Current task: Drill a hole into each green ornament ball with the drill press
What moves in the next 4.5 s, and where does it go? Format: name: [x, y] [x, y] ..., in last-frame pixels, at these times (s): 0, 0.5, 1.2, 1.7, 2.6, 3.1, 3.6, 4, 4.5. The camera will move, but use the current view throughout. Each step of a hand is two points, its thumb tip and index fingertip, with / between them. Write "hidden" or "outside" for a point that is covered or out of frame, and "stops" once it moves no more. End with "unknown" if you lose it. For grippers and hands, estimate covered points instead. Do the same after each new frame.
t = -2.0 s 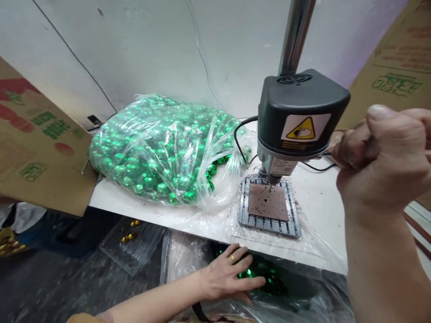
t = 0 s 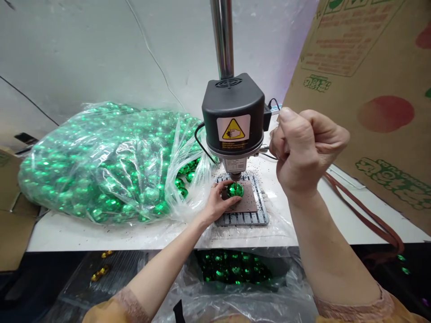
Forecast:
green ornament ball: hidden hidden hidden hidden hidden hidden [191, 168] [222, 188] [233, 191]
left hand: [241, 197]/[233, 183] [243, 200]/[236, 185] [243, 201]/[236, 185] [244, 200]/[237, 185] [240, 204]/[230, 191] [197, 211]/[209, 203] [198, 179]/[200, 172] [222, 188]/[218, 179] [235, 194]/[230, 183]
right hand: [286, 103]/[293, 150] [282, 132]/[297, 170] [279, 158]/[302, 186] [277, 173]/[302, 191] [273, 101]/[289, 136] [276, 106]/[284, 138] [278, 105]/[285, 139] [277, 103]/[287, 140] [278, 98]/[288, 141]

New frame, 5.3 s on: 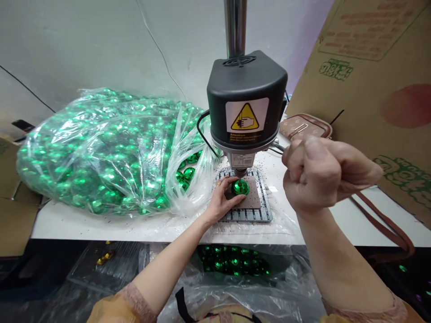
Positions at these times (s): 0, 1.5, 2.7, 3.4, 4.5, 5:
green ornament ball: hidden hidden [194, 165] [231, 186] [241, 188] [241, 188]
left hand: [245, 196]/[238, 180] [241, 200]/[233, 187] [198, 171]/[203, 167] [234, 184]/[230, 176] [246, 196]/[239, 180] [247, 196]/[239, 180]
right hand: [308, 142]/[318, 179] [303, 92]/[315, 142] [305, 106]/[311, 150] [306, 105]/[314, 151] [308, 132]/[323, 173] [303, 153]/[319, 185]

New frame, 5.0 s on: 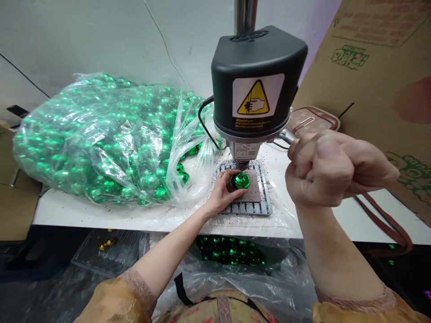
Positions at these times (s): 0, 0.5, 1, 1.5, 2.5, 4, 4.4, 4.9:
drill press feed lever: [288, 138] [287, 140] [285, 145] [292, 129] [291, 133] stops
green ornament ball: [241, 181] [241, 181] [241, 181] [238, 184] [223, 220] [217, 229] [217, 224] [238, 251]
left hand: [247, 189]/[240, 173] [247, 190]/[240, 173] [247, 189]/[240, 173] [244, 191]/[235, 176] [234, 234]/[212, 227] [207, 218]/[221, 224] [208, 213]/[223, 220] [238, 270]/[244, 259]
right hand: [314, 142]/[328, 178] [304, 158]/[327, 185] [292, 170]/[309, 193] [324, 54]/[336, 111] [332, 54]/[337, 116] [332, 54]/[337, 108] [332, 55]/[338, 111] [336, 60]/[334, 113]

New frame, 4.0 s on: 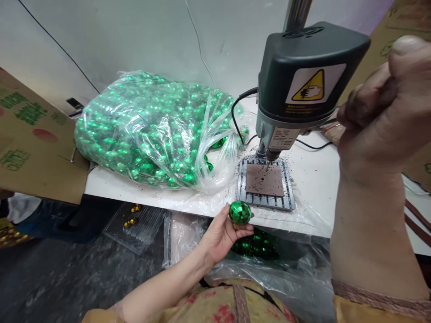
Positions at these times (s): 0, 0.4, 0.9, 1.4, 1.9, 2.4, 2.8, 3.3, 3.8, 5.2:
green ornament ball: [240, 213] [240, 209] [256, 237] hidden hidden hidden hidden hidden hidden hidden
green ornament ball: [209, 167] [209, 167] [209, 167] [203, 159] [241, 165] [262, 166] [266, 169] stops
left hand: [231, 202]/[243, 210] [231, 198]/[245, 206] [255, 254]/[262, 245] [204, 171]/[212, 167] [237, 161]/[236, 161] [261, 171]/[253, 161] [268, 179]/[259, 164] [271, 183]/[263, 166] stops
right hand: [393, 42]/[392, 94] [393, 43]/[392, 96] [398, 47]/[388, 98] [391, 52]/[378, 109] [399, 49]/[384, 110] [397, 49]/[383, 109] [395, 50]/[383, 110] [398, 49]/[382, 110] [389, 93]/[370, 146] [381, 77]/[373, 131]

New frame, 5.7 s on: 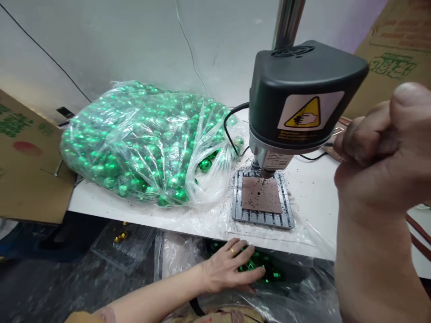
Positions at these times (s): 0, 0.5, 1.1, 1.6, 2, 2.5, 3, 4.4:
drill press feed lever: [330, 146] [328, 143] [333, 143] [337, 143] [338, 143] [339, 144] [334, 148] [337, 143]
green ornament ball: hidden [207, 160] [240, 184] [253, 182] [258, 186] [261, 188] [261, 189] [258, 190]
left hand: [254, 280]/[261, 272] [210, 168]/[214, 159] [237, 178]/[240, 179] [258, 190]/[249, 175] [262, 195]/[255, 178] [268, 196]/[258, 180] [267, 196]/[258, 180] [266, 194]/[254, 181]

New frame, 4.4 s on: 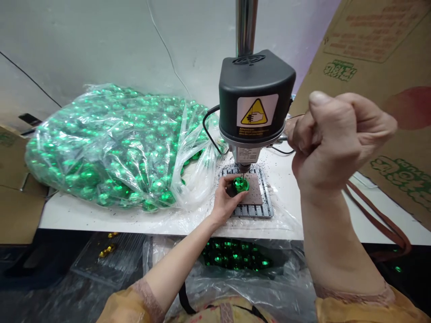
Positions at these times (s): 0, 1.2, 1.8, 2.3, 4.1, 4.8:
green ornament ball: hidden [197, 155] [215, 175] [231, 181] [244, 184] [244, 184]
left hand: [248, 189]/[237, 178] [202, 158]/[200, 149] [217, 182]/[216, 168] [235, 183]/[232, 170] [249, 192]/[241, 177] [250, 192]/[241, 177]
right hand: [310, 97]/[313, 144] [315, 102]/[309, 149] [317, 102]/[307, 149] [316, 103]/[314, 152] [306, 147]/[316, 175] [302, 128]/[314, 166]

